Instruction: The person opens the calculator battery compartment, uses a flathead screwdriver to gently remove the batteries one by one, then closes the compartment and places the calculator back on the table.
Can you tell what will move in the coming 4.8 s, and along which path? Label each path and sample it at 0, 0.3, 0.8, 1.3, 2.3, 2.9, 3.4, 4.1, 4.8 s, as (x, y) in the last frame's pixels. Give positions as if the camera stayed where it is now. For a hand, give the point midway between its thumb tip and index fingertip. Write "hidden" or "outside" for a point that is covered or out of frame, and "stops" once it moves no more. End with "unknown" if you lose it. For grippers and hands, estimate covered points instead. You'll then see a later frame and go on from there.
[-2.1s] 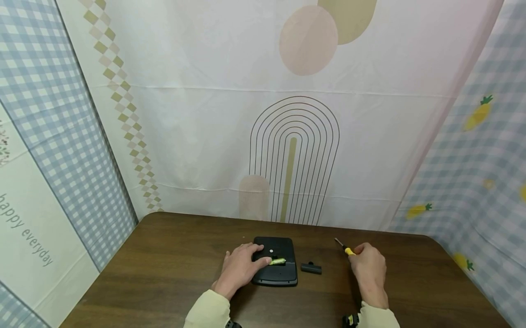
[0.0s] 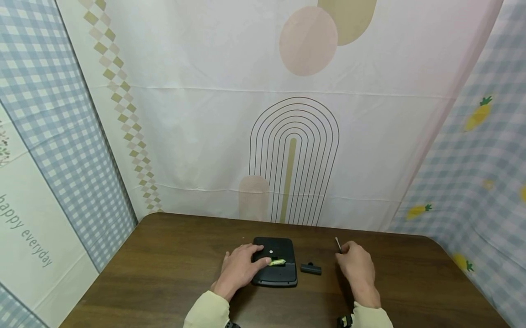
green battery: (278, 262) (278, 262) (278, 262) (274, 262) (273, 263) (274, 263) (276, 255) (298, 237) (304, 245)
right hand: (341, 252) (315, 244) (282, 254) (275, 262) (273, 264) (275, 265) (279, 256) (298, 239) (306, 246)

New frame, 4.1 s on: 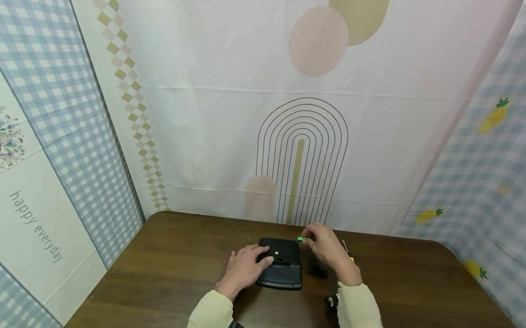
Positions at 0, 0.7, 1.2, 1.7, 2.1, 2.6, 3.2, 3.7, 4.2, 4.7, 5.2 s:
green battery: (304, 239) (310, 247) (312, 250) (313, 250) stops
black battery cover: (317, 272) (317, 272) (317, 272) (317, 272) (317, 272) (317, 272) (315, 271) (315, 272) (315, 268) (312, 257) (299, 255)
right hand: (304, 241) (312, 248) (315, 250) (316, 250) (316, 250) (320, 250) (319, 266) (319, 267) (317, 263) (315, 251) (300, 249)

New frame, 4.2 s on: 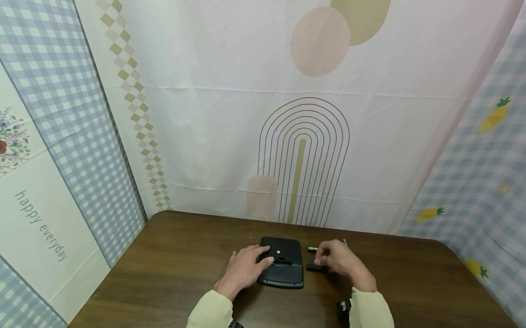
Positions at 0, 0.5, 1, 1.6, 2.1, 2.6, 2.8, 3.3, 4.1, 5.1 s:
black battery cover: (316, 267) (313, 256) (300, 254) (284, 261) stops
right hand: (319, 262) (316, 250) (302, 248) (286, 256) (283, 256) (283, 257) (284, 256) (284, 256) (285, 256) (298, 254)

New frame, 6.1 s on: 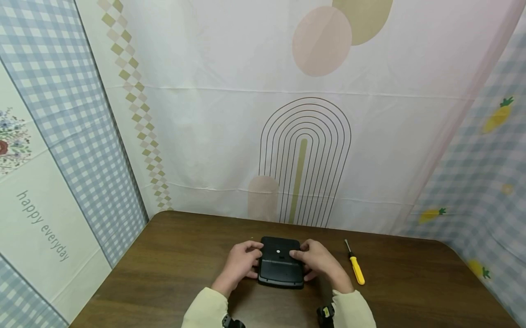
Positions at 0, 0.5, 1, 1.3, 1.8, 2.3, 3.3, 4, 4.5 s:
black desktop calculator: (281, 262) (280, 260) (282, 254) (283, 251) (281, 243) (278, 242) (276, 247) (276, 252) (277, 258)
left hand: (264, 248) (262, 253) (264, 250) (264, 245) (263, 239) (262, 235) (260, 234) (259, 241) (259, 247)
right hand: (298, 251) (296, 248) (299, 244) (302, 241) (301, 241) (302, 237) (300, 237) (299, 242) (299, 247)

